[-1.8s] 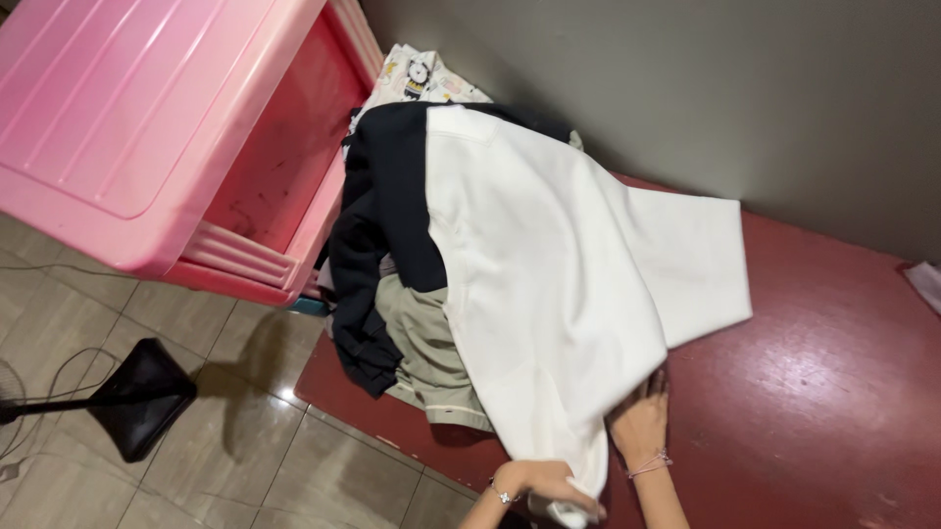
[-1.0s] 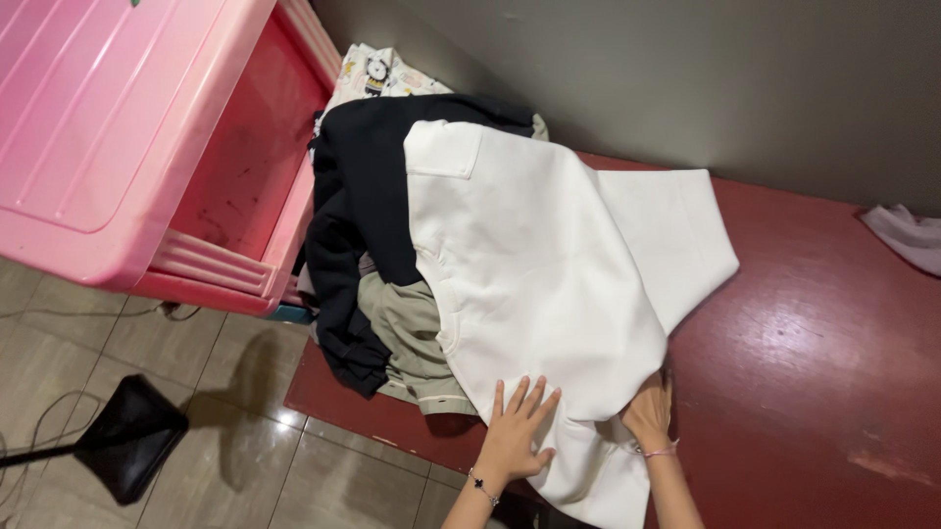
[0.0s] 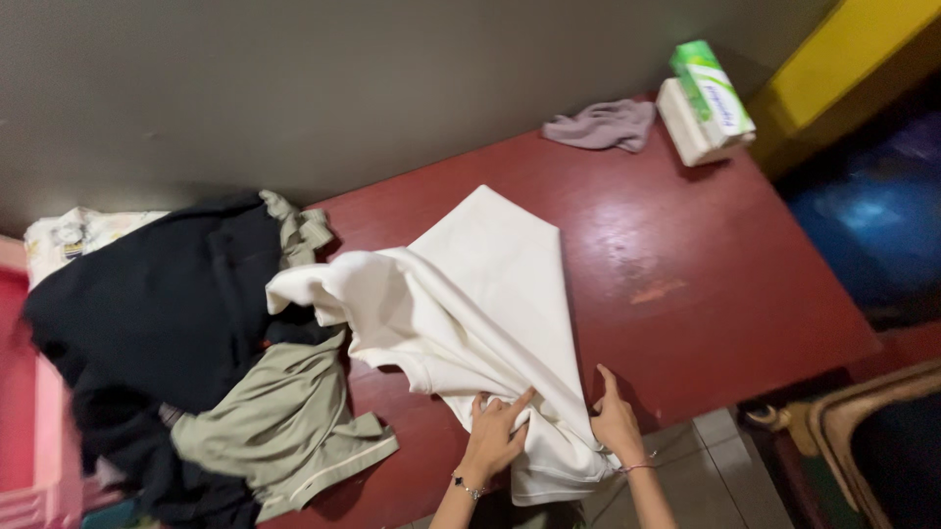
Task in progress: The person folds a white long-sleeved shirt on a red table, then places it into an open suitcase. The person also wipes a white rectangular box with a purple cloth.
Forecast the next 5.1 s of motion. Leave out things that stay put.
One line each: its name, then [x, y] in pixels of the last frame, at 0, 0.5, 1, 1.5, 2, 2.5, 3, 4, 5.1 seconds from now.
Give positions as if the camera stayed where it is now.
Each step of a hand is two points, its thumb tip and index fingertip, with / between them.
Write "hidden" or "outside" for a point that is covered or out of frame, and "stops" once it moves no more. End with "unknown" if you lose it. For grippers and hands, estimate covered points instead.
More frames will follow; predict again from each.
white shirt: [478, 331] [505, 316] [475, 296] [486, 291] [623, 278] [620, 276] [617, 288] [634, 368] [558, 261]
left hand: [524, 425]/[530, 390] [513, 381]/[513, 363] [444, 366]/[430, 352] [471, 364]/[454, 346] [552, 366]/[545, 355] [507, 356]/[487, 326] [542, 382]/[518, 348] [541, 464]/[537, 451] [427, 313]/[421, 319]
right hand: [582, 415]/[604, 365] [621, 367]/[617, 342] [570, 368]/[585, 311] [589, 311]/[597, 295] [756, 282]/[784, 280] [699, 300]/[710, 261] [669, 320]/[649, 281] [709, 369]/[701, 367] [642, 294]/[644, 268]

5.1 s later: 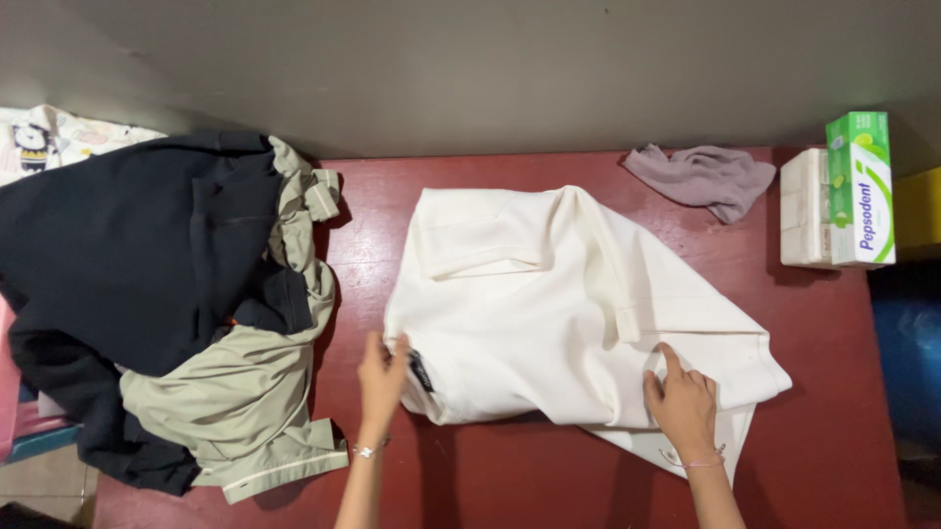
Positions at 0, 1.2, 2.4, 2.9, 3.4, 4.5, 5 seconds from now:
white shirt: [566, 316] [549, 310] [568, 304] [564, 333] [543, 365] [558, 367] [553, 369]
left hand: [404, 337]/[397, 338] [446, 387]/[405, 337] [377, 369]/[378, 359] [403, 454]/[414, 431] outside [448, 478]/[419, 454] [441, 478]/[417, 453]
right hand: [648, 377]/[661, 347] [618, 350]/[617, 329] [622, 428]/[655, 387] [627, 470]/[681, 437] [647, 495]/[649, 458] [632, 459]/[649, 424] [608, 444]/[625, 407]

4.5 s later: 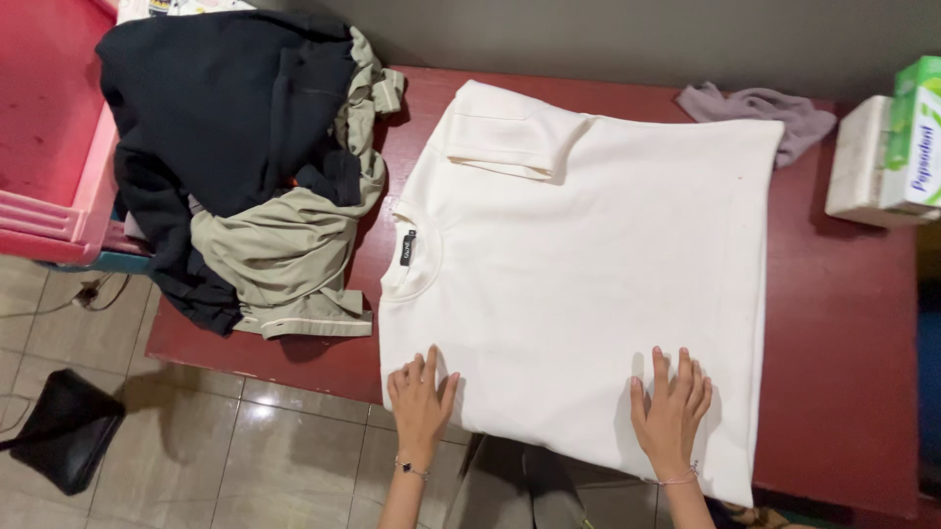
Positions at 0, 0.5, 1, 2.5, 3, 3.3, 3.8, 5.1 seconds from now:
white shirt: [576, 287] [570, 290] [574, 278] [560, 255] [565, 256] [566, 251] [568, 253] [571, 235]
left hand: [455, 375]/[431, 349] [448, 375]/[429, 349] [444, 345]/[430, 312] [439, 296]/[429, 261] [433, 295]/[427, 265] [433, 294]/[427, 265] [433, 296]/[427, 267] [461, 268]/[450, 235]
right hand: [634, 382]/[657, 351] [613, 367]/[636, 335] [611, 359]/[633, 327] [603, 328]/[631, 299] [606, 326]/[632, 295] [606, 325]/[632, 295] [608, 326]/[633, 297] [622, 278]/[643, 243]

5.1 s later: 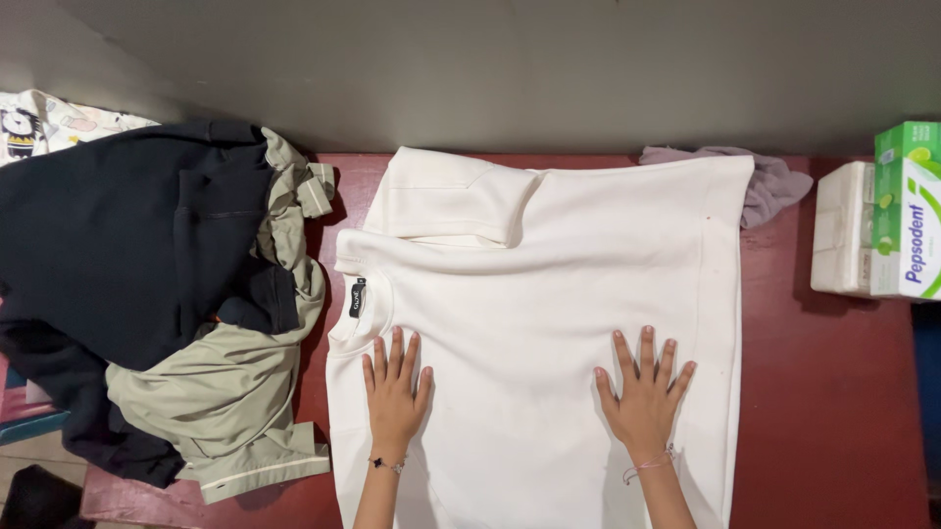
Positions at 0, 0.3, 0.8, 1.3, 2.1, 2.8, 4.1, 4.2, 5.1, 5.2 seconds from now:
left hand: [428, 369]/[414, 334] [432, 351]/[418, 317] [435, 340]/[421, 307] [431, 352]/[422, 320] [483, 378]/[468, 344] [484, 375]/[469, 341] [493, 376]/[473, 340] stops
right hand: [599, 371]/[618, 333] [601, 354]/[621, 316] [602, 334]/[621, 296] [606, 344]/[623, 311] [492, 412]/[494, 372] [607, 390]/[635, 356] [520, 402]/[528, 363] [543, 401]/[552, 361] [625, 400]/[649, 366] [625, 401]/[649, 367]

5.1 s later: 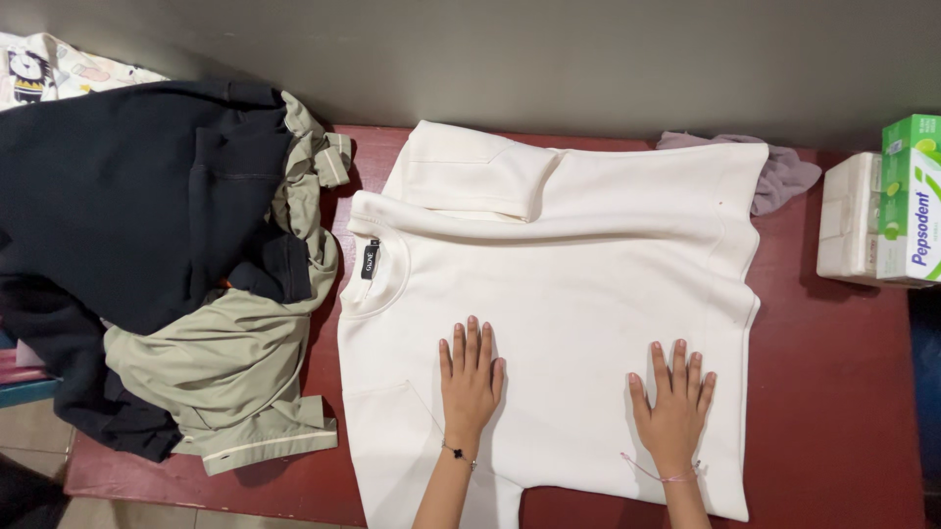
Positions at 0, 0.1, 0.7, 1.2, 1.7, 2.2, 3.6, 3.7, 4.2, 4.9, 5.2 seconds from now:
left hand: [497, 358]/[484, 324] [498, 359]/[484, 324] [500, 366]/[502, 334] [402, 363]/[377, 330] [433, 364]/[429, 330] [491, 389]/[476, 354] [365, 451]/[376, 411] [365, 449]/[377, 412] [345, 408]/[346, 417] [397, 366]/[396, 342] [374, 333]/[352, 319]
right hand: [631, 378]/[655, 345] [631, 379]/[656, 346] [631, 379]/[655, 346] [660, 384]/[690, 350] [621, 379]/[665, 350] [604, 404]/[629, 368] [713, 503]/[705, 446] [720, 497]/[708, 447] [747, 444]/[735, 437] [707, 395]/[705, 394] [708, 394]/[703, 397]

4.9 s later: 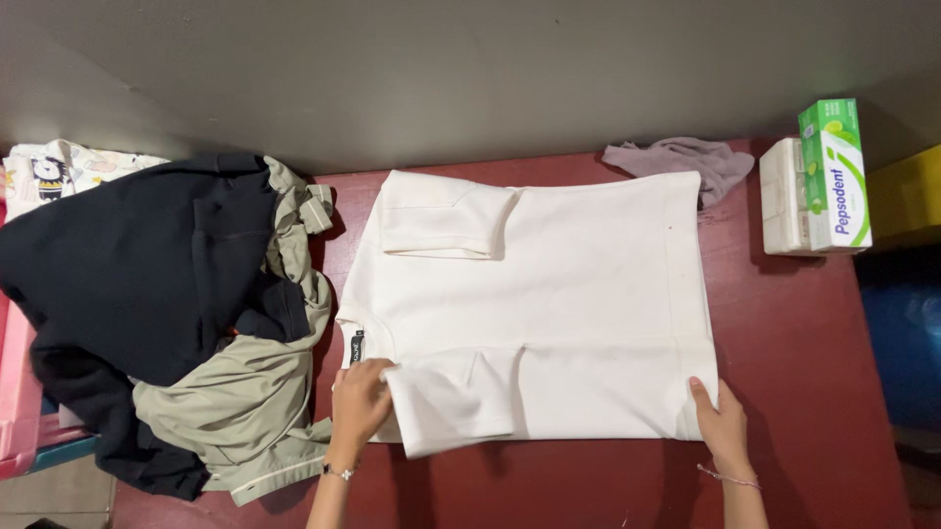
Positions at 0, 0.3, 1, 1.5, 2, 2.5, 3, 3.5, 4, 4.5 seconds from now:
left hand: [395, 386]/[391, 364] [371, 357]/[350, 347] [365, 393]/[346, 385] [401, 396]/[381, 377] [466, 408]/[455, 379] stops
right hand: [693, 380]/[693, 380] [694, 379]/[693, 383] [707, 398]/[719, 410] [635, 409]/[636, 381] [626, 394]/[630, 387] [666, 384]/[662, 382] [509, 417]/[520, 382] [624, 407]/[655, 374] [622, 409]/[653, 377] [706, 375]/[703, 361]

